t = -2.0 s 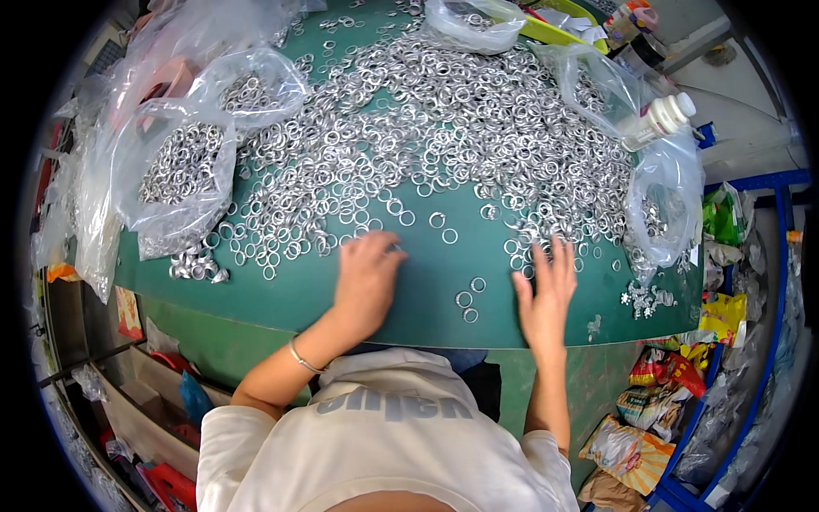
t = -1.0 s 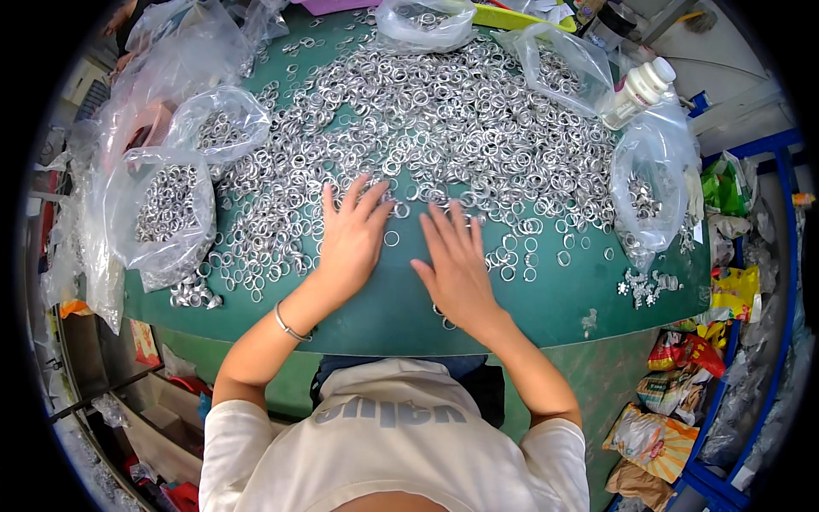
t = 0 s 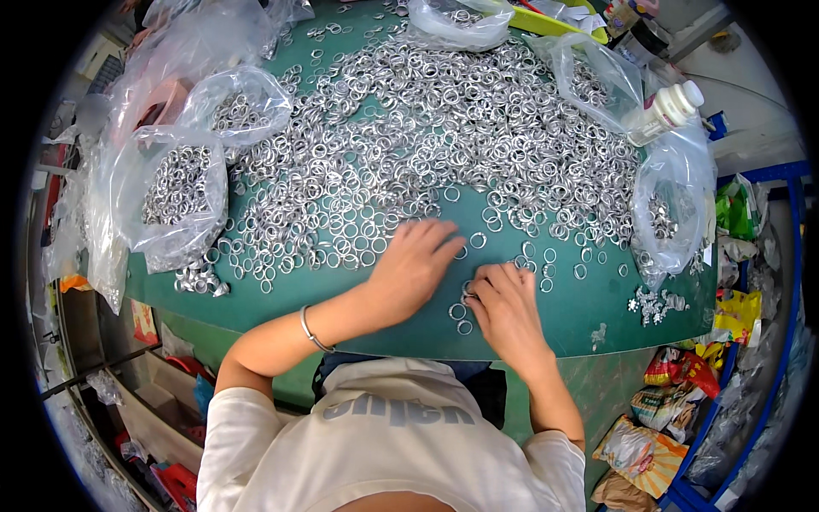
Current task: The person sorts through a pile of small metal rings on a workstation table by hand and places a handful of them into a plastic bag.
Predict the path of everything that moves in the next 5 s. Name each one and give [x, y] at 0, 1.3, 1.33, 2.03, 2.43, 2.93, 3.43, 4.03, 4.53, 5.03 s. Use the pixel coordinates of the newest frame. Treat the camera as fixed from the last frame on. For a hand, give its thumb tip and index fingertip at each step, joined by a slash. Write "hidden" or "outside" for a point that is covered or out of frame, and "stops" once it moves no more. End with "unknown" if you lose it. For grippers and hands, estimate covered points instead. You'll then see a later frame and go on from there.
handful of silver metal rings: [463, 308] [460, 306] [460, 306] [460, 306] [461, 305] [430, 342] [408, 369] [343, 340] [318, 301] [433, 270]
left hand: [435, 263]/[460, 239] [403, 258]/[418, 239] [403, 252]/[417, 232] [421, 248]/[425, 236] [440, 296]/[458, 273] [423, 360]/[448, 366] [420, 347]/[432, 359] [348, 310]/[365, 304] [318, 271]/[335, 265] [380, 290]/[392, 262]
right hand: [482, 292]/[482, 286] [451, 234]/[449, 216] [441, 230]/[438, 211] [489, 236]/[481, 222] [470, 314]/[473, 277] [422, 356]/[421, 317] [449, 359]/[442, 350] [368, 270]/[355, 245] [366, 234]/[359, 209] [440, 239]/[425, 235]

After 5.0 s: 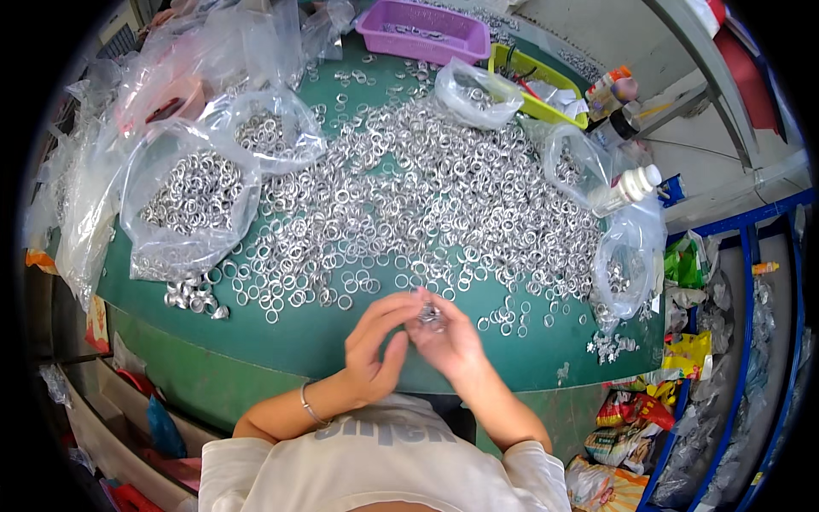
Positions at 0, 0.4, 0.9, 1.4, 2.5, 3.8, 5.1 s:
handful of silver metal rings: [430, 316] [584, 174] hidden hidden hidden hidden hidden
handful of silver metal rings: hidden hidden hidden hidden [399, 315] [412, 336] [412, 336]
left hand: [399, 329]/[415, 305] [341, 307]/[338, 276] [370, 334]/[403, 305] [348, 321]/[360, 295] [349, 329]/[359, 297] [396, 300]/[418, 269] [375, 332]/[396, 300]
right hand: [436, 290]/[421, 285] [590, 173]/[579, 170] [446, 308]/[436, 290] [438, 301]/[437, 283] [411, 350]/[406, 318] [454, 312]/[455, 287] [446, 283]/[444, 261]

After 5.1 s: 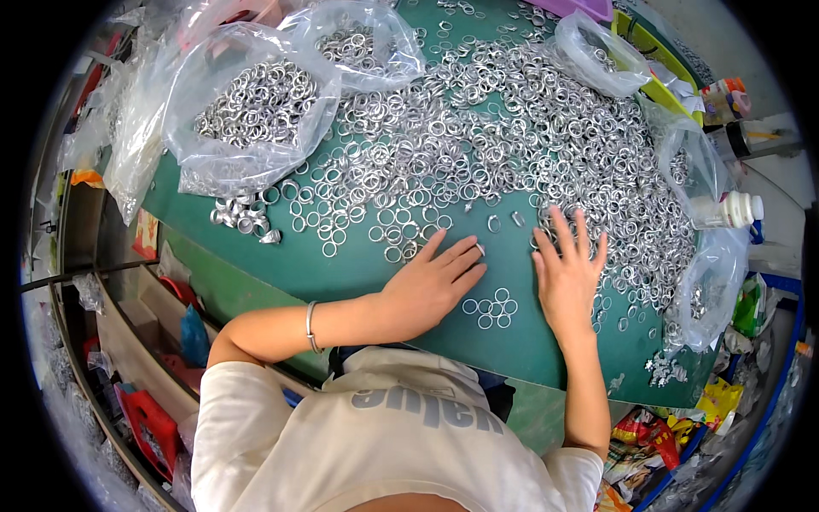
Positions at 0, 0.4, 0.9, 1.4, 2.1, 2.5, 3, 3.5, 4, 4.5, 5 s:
left hand: [445, 287]/[478, 258] [447, 312]/[480, 291] [402, 264]/[417, 234] [414, 255]/[430, 226] [422, 254]/[456, 224] [424, 287]/[461, 258] [438, 304]/[460, 283] [459, 303]/[476, 274] [463, 281]/[481, 266] [428, 234]/[442, 208] [410, 257]/[422, 229]
right hand: [535, 252]/[540, 227] [518, 268]/[517, 240] [485, 303]/[483, 270] [529, 241]/[530, 215] [518, 248]/[513, 234] [514, 266]/[513, 249] [503, 266]/[505, 256] [507, 285]/[505, 284] [521, 268]/[520, 247] [475, 235]/[472, 207] [466, 264]/[465, 225]

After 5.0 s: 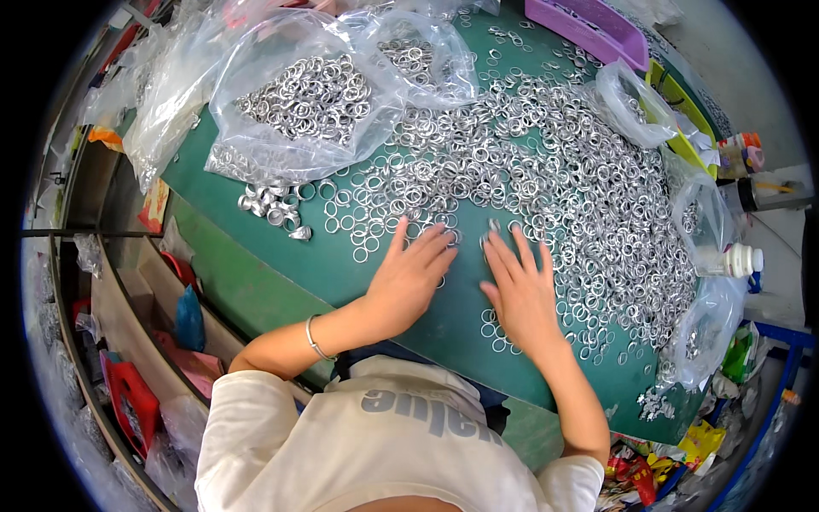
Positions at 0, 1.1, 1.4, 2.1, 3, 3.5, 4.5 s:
left hand: [433, 274]/[449, 249] [456, 332]/[496, 303] [477, 321]/[520, 293] [369, 282]/[393, 262] [418, 284]/[422, 257] [429, 287]/[437, 265] [367, 279]/[374, 255]
right hand: [485, 286]/[490, 249] [521, 265]/[521, 239] [540, 301]/[531, 274] [461, 286]/[454, 256] [469, 271]/[458, 243] [495, 253]/[499, 230] [459, 262]/[443, 237]

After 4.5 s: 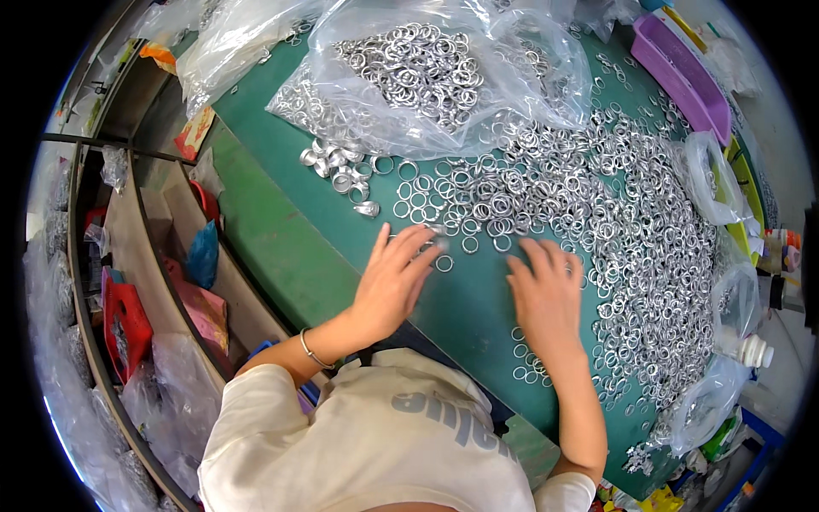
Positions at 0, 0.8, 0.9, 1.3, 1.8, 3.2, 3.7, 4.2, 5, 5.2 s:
handful of silver metal rings: [530, 358] [530, 358] [530, 358] [530, 358] hidden [527, 351] [507, 346] [450, 367] [470, 239] [570, 66]
left hand: [421, 271]/[438, 251] [442, 222]/[446, 211] [439, 216]/[441, 207] [429, 232]/[434, 220] [415, 228]/[425, 214] [468, 374]/[481, 386] [486, 329]/[505, 389] [470, 338]/[492, 365] [502, 230]/[499, 255] [575, 47]/[595, 56]
right hand: [519, 280]/[512, 252] [522, 254]/[521, 229] [542, 253]/[549, 231] [490, 286]/[490, 260] [487, 299]/[493, 270] [550, 368]/[566, 333] [491, 374]/[517, 327] [447, 404]/[450, 373] [506, 376]/[505, 369] [507, 373]/[508, 366]

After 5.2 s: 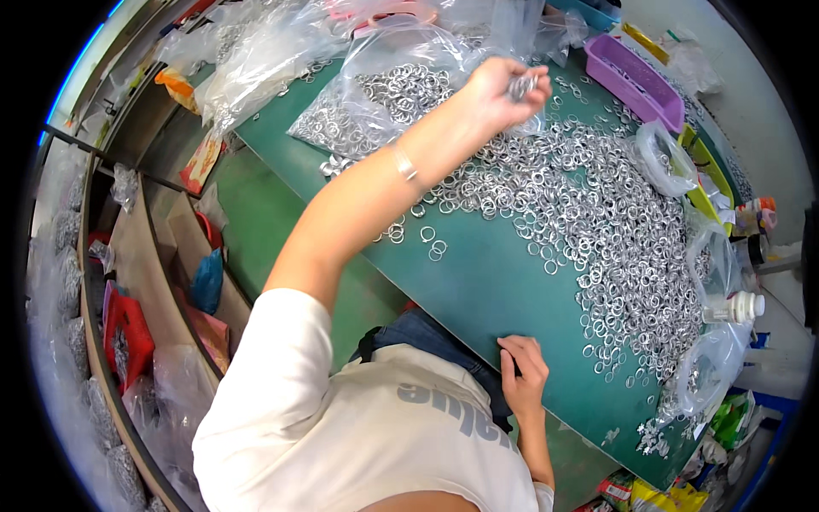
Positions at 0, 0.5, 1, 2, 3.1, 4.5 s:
left hand: [522, 71]/[538, 76] [490, 39]/[493, 44] [466, 219]/[482, 205] [499, 286]/[516, 285] [488, 313]/[502, 305] [542, 302]/[548, 296]
right hand: [503, 351]/[503, 342] [499, 332]/[498, 323] [462, 265]/[466, 260] [542, 343]/[553, 323] [519, 351]/[530, 337] [584, 346]/[593, 344]

